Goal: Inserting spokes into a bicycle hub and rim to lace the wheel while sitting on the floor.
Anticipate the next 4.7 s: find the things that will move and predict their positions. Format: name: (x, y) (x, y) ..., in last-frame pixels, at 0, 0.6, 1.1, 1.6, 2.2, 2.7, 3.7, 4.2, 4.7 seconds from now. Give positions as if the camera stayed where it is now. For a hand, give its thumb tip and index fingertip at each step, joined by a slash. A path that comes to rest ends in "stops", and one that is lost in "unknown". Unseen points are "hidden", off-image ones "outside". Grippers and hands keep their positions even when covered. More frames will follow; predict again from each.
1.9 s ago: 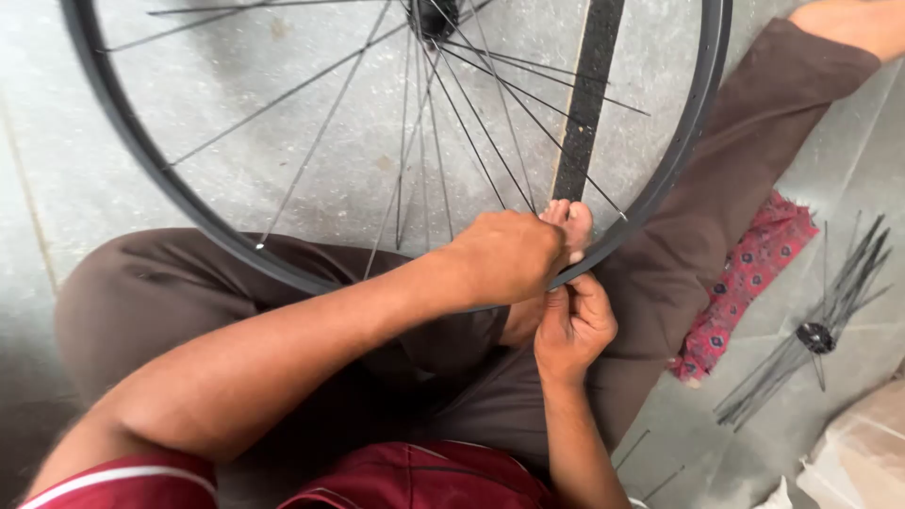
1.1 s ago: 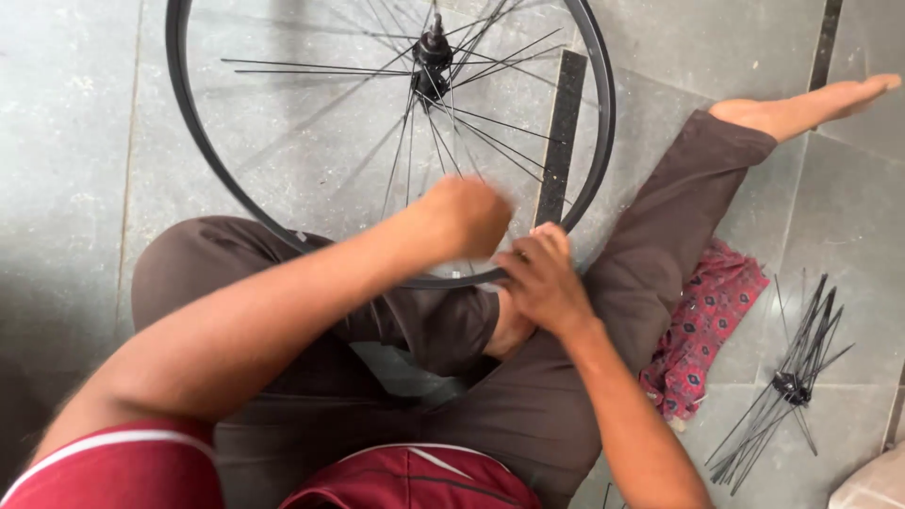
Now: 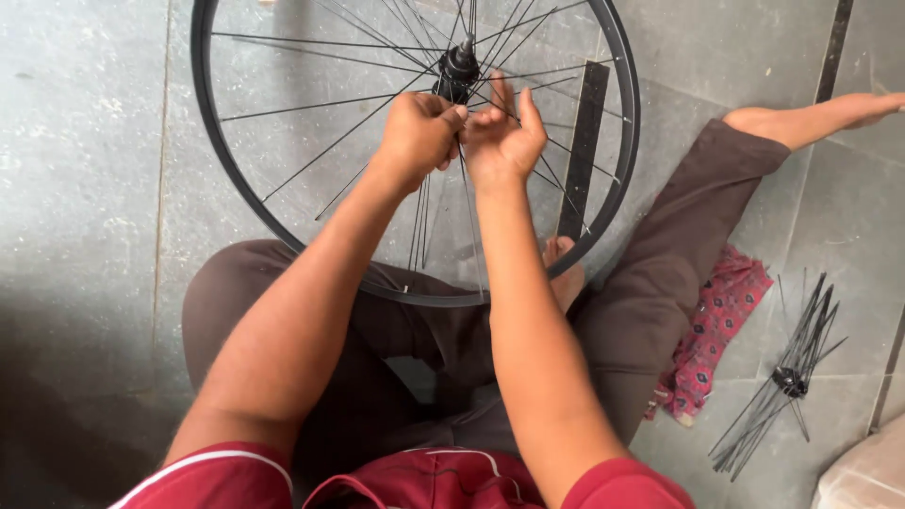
black bicycle wheel with hub and spokes: (452, 71) (448, 58) (449, 120) (481, 185) (451, 219) (443, 220) (454, 218) (481, 191) (555, 172)
left hand: (467, 104)/(464, 126) (460, 96)/(454, 110) (494, 221)/(503, 216) (530, 258)/(536, 250) (535, 264)/(542, 274) (532, 273)/(534, 282) (542, 273)/(536, 284) (563, 289)/(548, 297) (574, 278)/(556, 286)
right hand: (530, 82)/(496, 70) (524, 133)/(507, 122) (643, 326)/(640, 322) (718, 327)/(711, 320) (771, 335)/(783, 336) (556, 338)/(555, 327) (542, 277)/(553, 264) (559, 307)/(567, 303) (691, 321)/(691, 318)

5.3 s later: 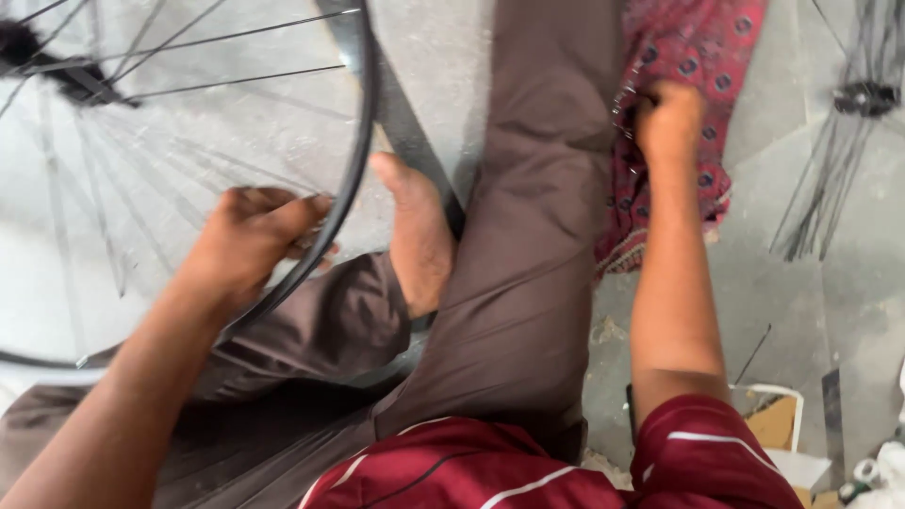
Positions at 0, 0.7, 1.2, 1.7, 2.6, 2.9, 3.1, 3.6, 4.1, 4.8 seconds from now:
black bicycle wheel with hub and spokes: (71, 85) (130, 153) (186, 164) (188, 162) (95, 135) outside outside outside outside outside
left hand: (326, 193)/(328, 210) (304, 152)/(331, 169) (305, 145)/(323, 164) (302, 140)/(331, 162) (297, 207)/(301, 202) (292, 194)/(280, 170) (300, 180)/(293, 184) (279, 171)/(287, 207) (166, 186)/(204, 218) (204, 243)/(233, 262)
right hand: (651, 100)/(644, 87) (503, 170)/(496, 159) (346, 226)/(343, 202) (348, 213)/(347, 194) (297, 212)/(290, 189) (322, 197)/(312, 176) (330, 180)/(326, 172) (336, 168)/(337, 156) (55, 81)/outside (256, 143)/(277, 134)

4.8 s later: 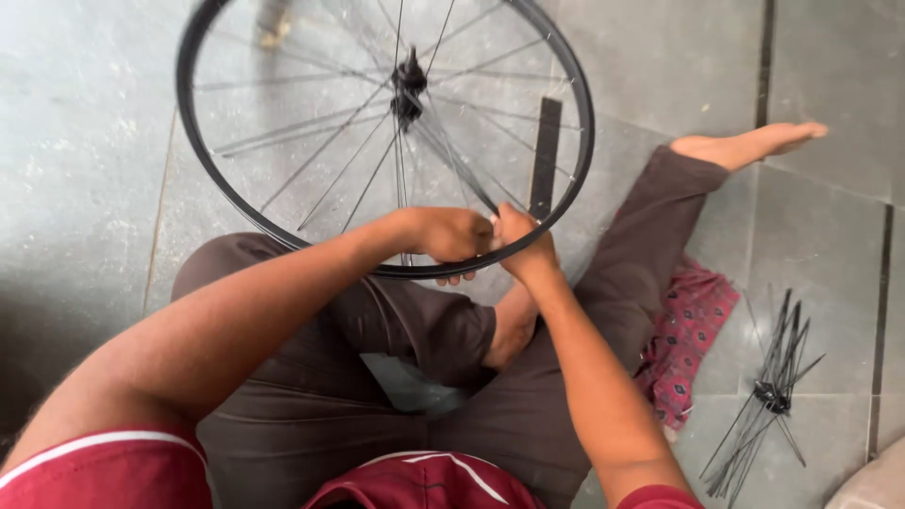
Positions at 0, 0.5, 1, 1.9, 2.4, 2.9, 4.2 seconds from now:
black bicycle wheel with hub and spokes: (407, 93) (406, 138) (439, 58) (563, 81) (624, 133) (577, 140) (467, 123)
left hand: (490, 243)/(477, 263) (508, 298)/(522, 267) (559, 114)/(543, 75) (566, 101)/(569, 1) (632, 134)/(629, 103) (640, 89)/(633, 98) (467, 108)/(452, 112)
right hand: (496, 220)/(506, 222) (500, 228)/(508, 218) outside outside/(660, 21) outside/(681, 22) outside/(809, 35) (485, 213)/(469, 231)

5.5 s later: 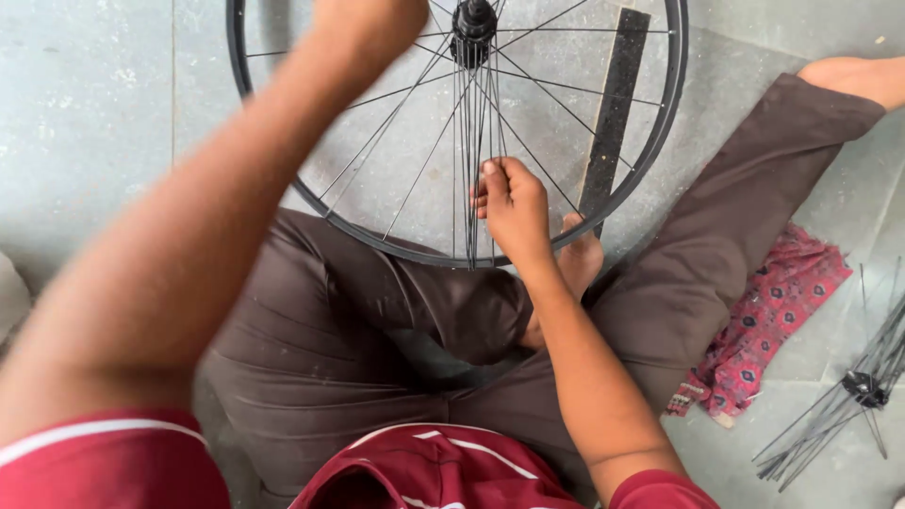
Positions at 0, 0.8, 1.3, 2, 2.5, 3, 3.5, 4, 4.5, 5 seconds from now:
black bicycle wheel with hub and spokes: (472, 35) (456, 25) (476, 30) (464, 26) (442, 29) stops
right hand: (487, 162)/(480, 168) (471, 120)/(478, 121) (478, 123)/(485, 129) (487, 139)/(497, 143) (470, 125)/(471, 162) (478, 97)/(470, 102) (475, 74)/(465, 79) (434, 143)/(432, 142) (467, 130)/(470, 113) (467, 145)/(463, 140)

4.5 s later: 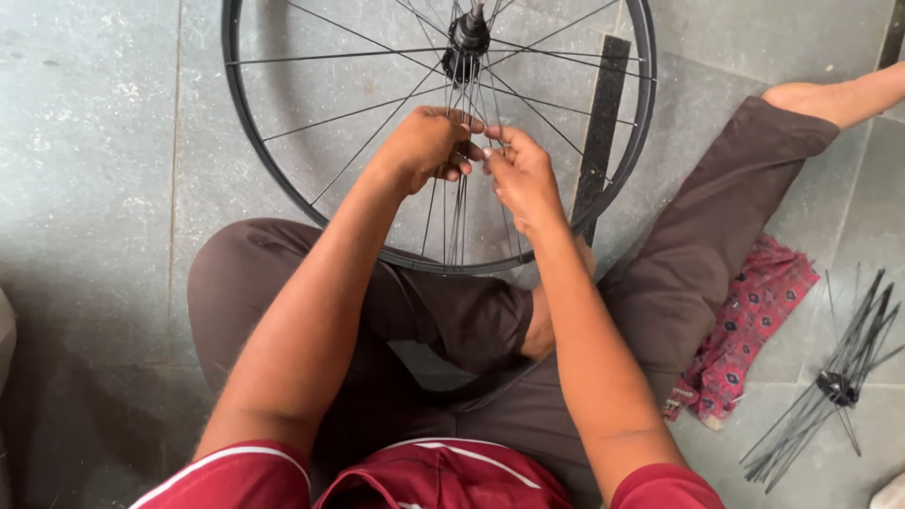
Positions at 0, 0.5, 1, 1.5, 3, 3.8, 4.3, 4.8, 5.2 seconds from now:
black bicycle wheel with hub and spokes: (465, 51) (464, 51) (467, 52) (488, 52) (429, 172) (448, 170) (443, 166) stops
left hand: (468, 119)/(483, 126) (464, 128)/(471, 134) (463, 131)/(463, 126) (470, 118)/(458, 108) (527, 189)/(530, 197) stops
right hand: (482, 150)/(484, 134) (482, 164)/(478, 159) (492, 158)/(488, 141) (522, 195)/(505, 202) (528, 260)/(526, 248) (579, 232)/(589, 213) (581, 229)/(589, 209) (615, 199)/(625, 179) (489, 283)/(488, 265)

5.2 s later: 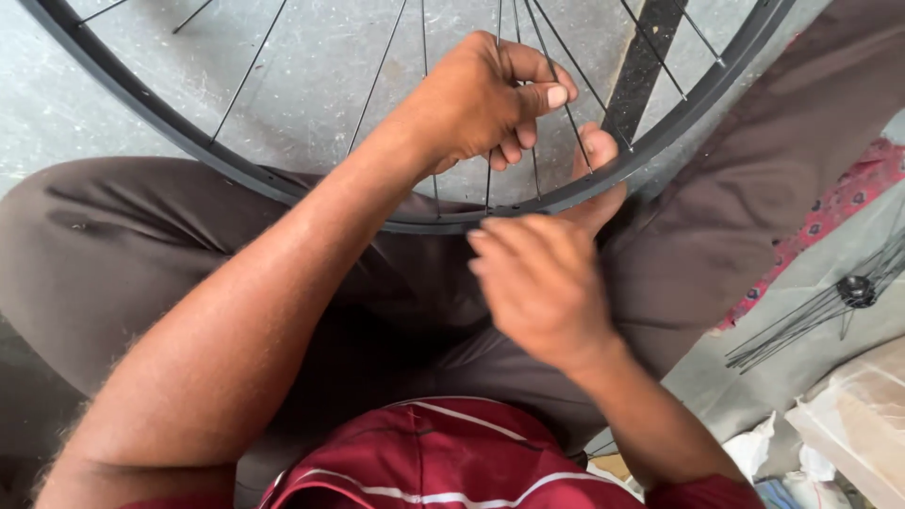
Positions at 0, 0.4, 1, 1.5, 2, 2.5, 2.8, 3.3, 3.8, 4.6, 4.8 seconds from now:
black bicycle wheel with hub and spokes: (403, 49) (402, 55) (405, 54) (407, 65) (423, 95) (368, 79) (359, 73) (389, 57) (390, 79) (433, 60) (437, 3)
left hand: (566, 89)/(568, 103) (564, 92)/(561, 107) (562, 99)/(559, 111) (563, 103)/(564, 116) (549, 135)/(555, 141) (539, 118)/(543, 129) (537, 118)/(538, 127) (541, 134)/(554, 138) (543, 132)/(549, 139) (552, 156)/(562, 162) (550, 137)/(556, 145)
right hand: (492, 254)/(491, 231) (437, 233)/(445, 212) (538, 226)/(553, 199) (544, 221)/(560, 209) (346, 263)/(327, 226) (326, 251)/(324, 216) (338, 249)/(322, 216) (601, 225)/(602, 212) (576, 210)/(588, 194) (548, 251)/(592, 255) (471, 302)/(466, 280)

